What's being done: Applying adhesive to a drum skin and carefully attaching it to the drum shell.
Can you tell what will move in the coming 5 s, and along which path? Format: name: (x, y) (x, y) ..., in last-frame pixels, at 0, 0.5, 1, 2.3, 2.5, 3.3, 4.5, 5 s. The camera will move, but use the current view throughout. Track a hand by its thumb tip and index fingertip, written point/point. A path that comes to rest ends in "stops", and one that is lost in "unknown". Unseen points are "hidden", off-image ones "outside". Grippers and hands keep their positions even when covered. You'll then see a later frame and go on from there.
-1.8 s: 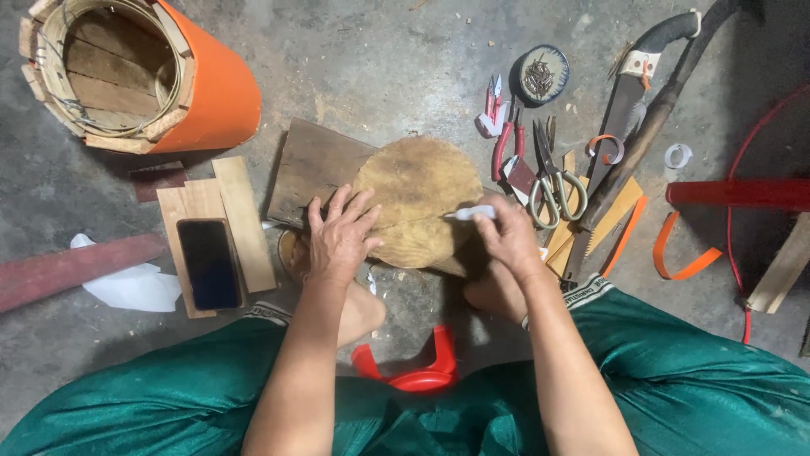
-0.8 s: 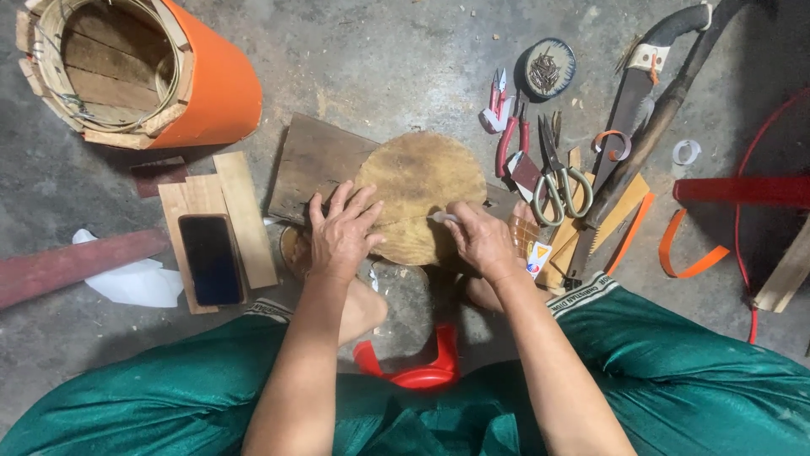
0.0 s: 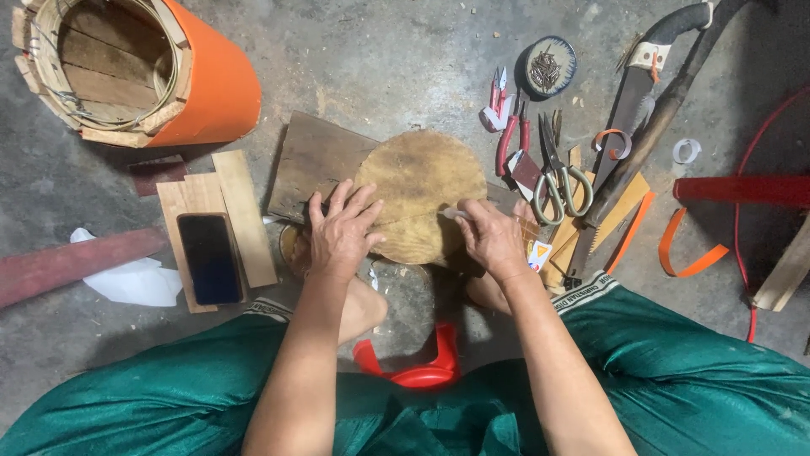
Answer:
small white glue bottle: (456, 214) (462, 213) (470, 212) (479, 209) (473, 211) (490, 205) stops
right hand: (454, 216)/(457, 209) (460, 214)/(463, 208) (470, 216)/(473, 208) (475, 214)/(477, 204) (471, 216)/(471, 206) (489, 211)/(489, 199) (481, 214)/(481, 203) (488, 212)/(488, 203)

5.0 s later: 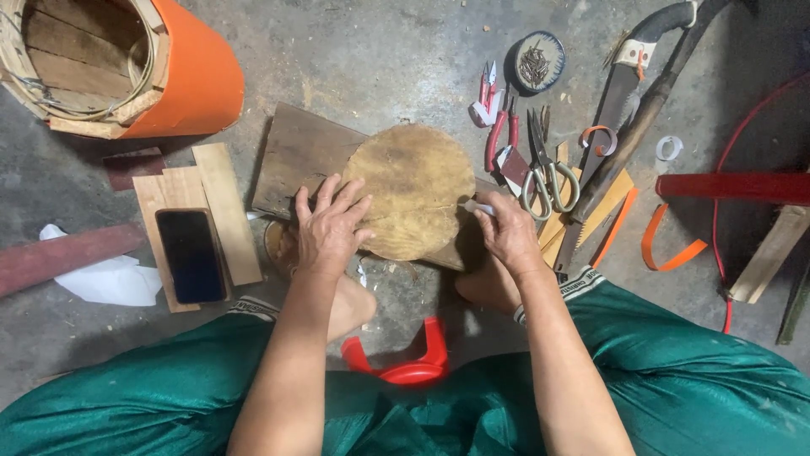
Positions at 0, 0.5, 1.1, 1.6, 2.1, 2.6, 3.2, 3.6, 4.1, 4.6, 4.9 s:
small white glue bottle: (480, 208) (493, 206) (477, 225) (430, 214) (404, 217) (399, 219) (389, 224) (382, 224) (381, 221) (490, 185) (532, 196)
left hand: (370, 236)/(371, 201) (370, 237)/(371, 201) (369, 235)/(370, 200) (367, 235)/(369, 201) (366, 236)/(367, 203) (366, 236)/(366, 204) (366, 237)/(365, 204) (365, 237)/(365, 204) (362, 250)/(367, 202) (371, 235)/(358, 204) (353, 214)/(342, 207)
right hand: (478, 213)/(478, 204) (490, 210)/(490, 199) (481, 221)/(479, 216) (428, 221)/(429, 208) (402, 222)/(401, 210) (398, 224)/(397, 214) (386, 228)/(384, 217) (383, 228)/(379, 218) (383, 226)/(381, 215) (498, 184)/(497, 176) (548, 196)/(546, 193)

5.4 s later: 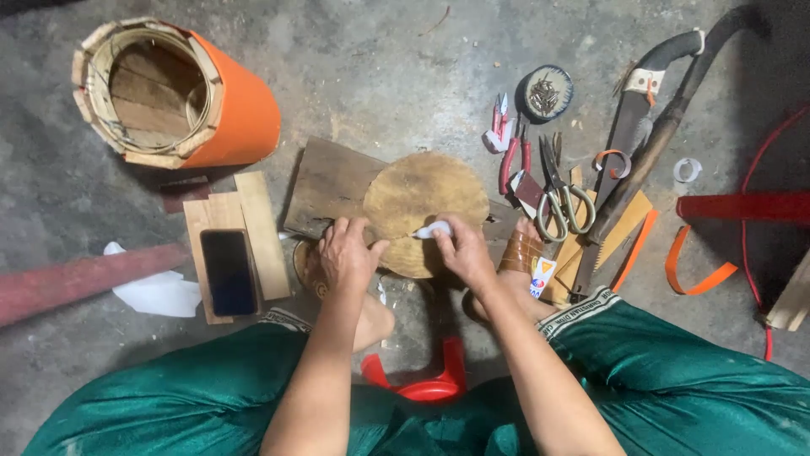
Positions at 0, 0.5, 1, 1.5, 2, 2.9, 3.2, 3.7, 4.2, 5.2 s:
small white glue bottle: (434, 231) (432, 232) (435, 232) (524, 212) (549, 220) stops
round tan drum skin: (427, 215) (427, 215) (427, 215) (427, 215) (427, 215) (430, 215) (433, 212) (437, 211) (458, 214) (460, 216)
left hand: (387, 245)/(368, 226) (388, 249)/(370, 225) (387, 249)/(369, 227) (389, 252)/(371, 228) (371, 234)/(360, 235) (377, 241)/(369, 239) (378, 239)/(371, 236) (374, 240)/(370, 238) (396, 236)/(403, 231) (373, 254)/(377, 237)
right hand: (435, 232)/(434, 222) (433, 231)/(431, 220) (439, 232)/(437, 220) (528, 217)/(529, 208) (516, 217)/(514, 221) (477, 222)/(479, 228) (476, 218)/(473, 218) (481, 221)/(477, 216) (522, 233)/(508, 226) (629, 288)/(585, 217)

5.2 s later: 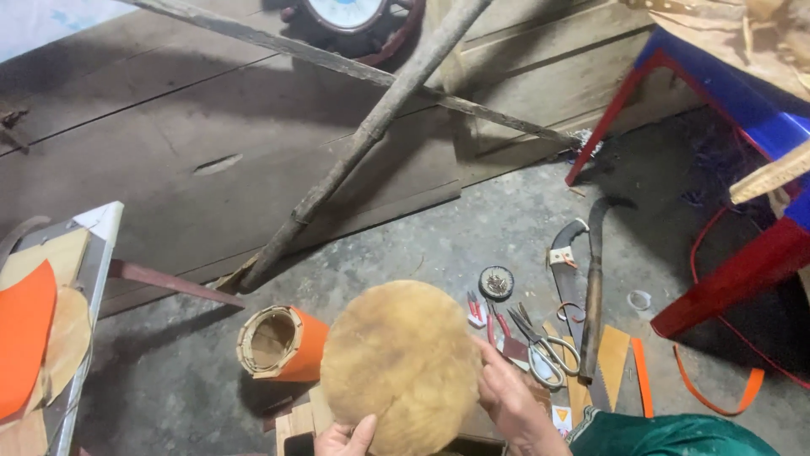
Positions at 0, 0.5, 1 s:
round tan drum skin: (400, 370) (470, 325) (500, 324)
orange wooden drum shell: (283, 345) (267, 367) (253, 375)
left hand: (369, 426)/(370, 412) (267, 394)/(262, 400) (236, 400)/(223, 397)
right hand: (481, 371)/(461, 342) (503, 368)/(495, 345) (543, 356)/(527, 335)

